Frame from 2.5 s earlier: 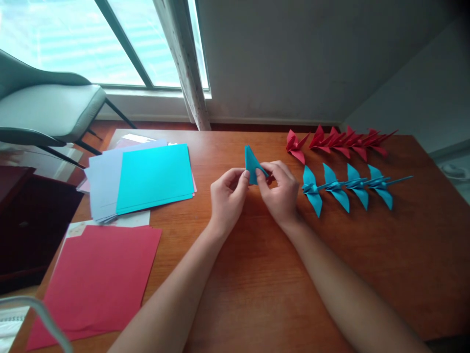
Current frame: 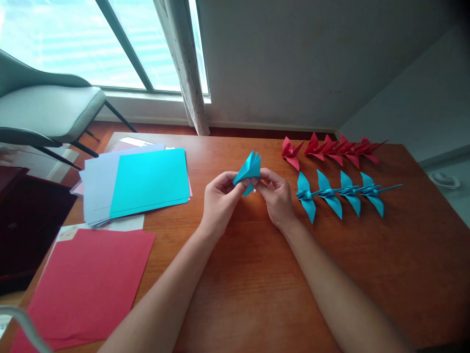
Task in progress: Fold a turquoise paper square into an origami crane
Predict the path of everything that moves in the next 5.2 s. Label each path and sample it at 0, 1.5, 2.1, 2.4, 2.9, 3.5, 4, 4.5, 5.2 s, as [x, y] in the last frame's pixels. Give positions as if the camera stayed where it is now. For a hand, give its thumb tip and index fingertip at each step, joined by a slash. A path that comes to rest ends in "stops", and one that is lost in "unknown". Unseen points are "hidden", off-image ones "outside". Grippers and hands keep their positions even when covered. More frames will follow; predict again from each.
partly folded turquoise origami paper: [249, 171] [258, 178] [252, 174] [255, 178] [255, 179] [251, 176] stops
left hand: [252, 182]/[248, 180] [246, 188]/[252, 184] [245, 183]/[245, 180] [257, 187]/[251, 186] [257, 187]/[250, 185] [242, 188]/[246, 177] [237, 188]/[244, 178] stops
right hand: [251, 180]/[249, 178] [262, 178]/[256, 168] [269, 170]/[261, 167] [262, 171]/[259, 168] [265, 170]/[262, 165] [267, 170]/[270, 161] [271, 170]/[272, 168] stops

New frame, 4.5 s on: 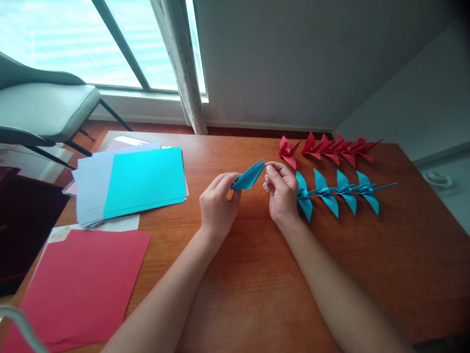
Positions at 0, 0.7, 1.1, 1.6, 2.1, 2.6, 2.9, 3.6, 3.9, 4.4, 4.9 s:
partly folded turquoise origami paper: [248, 177] [248, 177] [248, 176] [247, 177] [244, 175] [244, 176] [243, 177] [236, 167] [228, 167] [229, 168] [232, 163]
left hand: [235, 186]/[243, 179] [233, 186]/[242, 179] [233, 184]/[240, 178] [233, 186]/[241, 179] [230, 186]/[237, 176] [230, 186]/[237, 177] [229, 187]/[236, 177] [232, 173]/[227, 171] [230, 169]/[225, 168] [228, 168]/[224, 165] [242, 179]/[230, 166]
right hand: [268, 166]/[267, 167] [267, 167]/[267, 166] [268, 167]/[266, 165] [267, 168]/[266, 166] [268, 168]/[267, 166] [268, 169]/[267, 166] [267, 170]/[267, 169] [258, 170]/[262, 173] [245, 178]/[247, 184] [237, 188]/[234, 192] [242, 181]/[242, 185]

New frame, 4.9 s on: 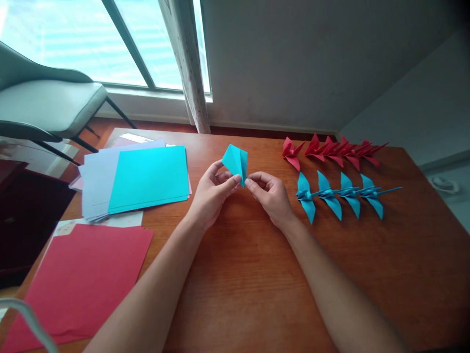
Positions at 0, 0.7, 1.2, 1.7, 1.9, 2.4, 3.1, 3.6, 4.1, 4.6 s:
left hand: [246, 178]/[234, 165] [246, 179]/[241, 173] [249, 185]/[243, 174] [249, 186]/[243, 179] [249, 185]/[243, 180] [241, 174]/[238, 178] [238, 173]/[237, 174] stops
right hand: [245, 180]/[245, 184] [248, 179]/[248, 182] [247, 178]/[248, 181] [247, 179]/[247, 181] [246, 180]/[247, 181] [250, 178]/[248, 177] [251, 181]/[245, 178] [251, 177]/[245, 176] [253, 179]/[249, 172] [252, 179]/[248, 172]

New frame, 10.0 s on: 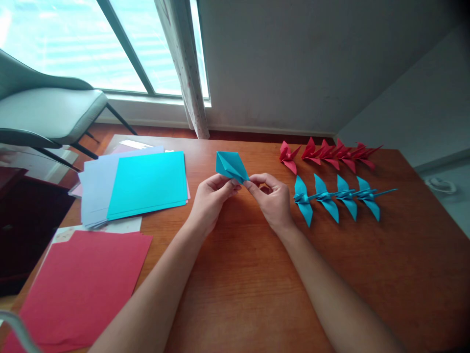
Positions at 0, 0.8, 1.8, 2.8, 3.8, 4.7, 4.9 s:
partly folded turquoise origami paper: [231, 166] [235, 167] [233, 167] [228, 165] [237, 167] [243, 172] [243, 174]
left hand: [241, 181]/[240, 181] [244, 183]/[242, 184] [243, 182]/[242, 182] [239, 178]/[237, 180] [247, 185]/[245, 183] [251, 190]/[249, 191] [249, 185]/[248, 189]

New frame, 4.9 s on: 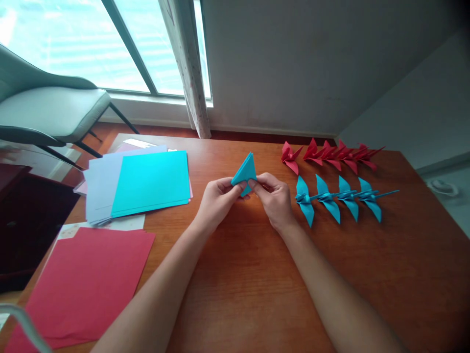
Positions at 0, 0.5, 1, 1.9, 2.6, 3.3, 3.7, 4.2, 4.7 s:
partly folded turquoise origami paper: [245, 174] [259, 200] [257, 193] [248, 178] [249, 180] [246, 174] [240, 172] [238, 176] [237, 176]
left hand: [252, 184]/[250, 189] [260, 204]/[251, 212] [254, 186]/[251, 204] [254, 186]/[254, 191] [255, 193]/[254, 195] [249, 183]/[248, 183] [248, 181]/[246, 181] [243, 181]/[242, 177] [238, 176]/[238, 176]
right hand: [249, 182]/[248, 184] [257, 176]/[255, 179] [258, 177]/[260, 187] [256, 177]/[257, 173] [255, 178]/[258, 173] [255, 180]/[258, 181] [251, 185]/[250, 179] [249, 196]/[236, 190] [253, 195]/[234, 185]

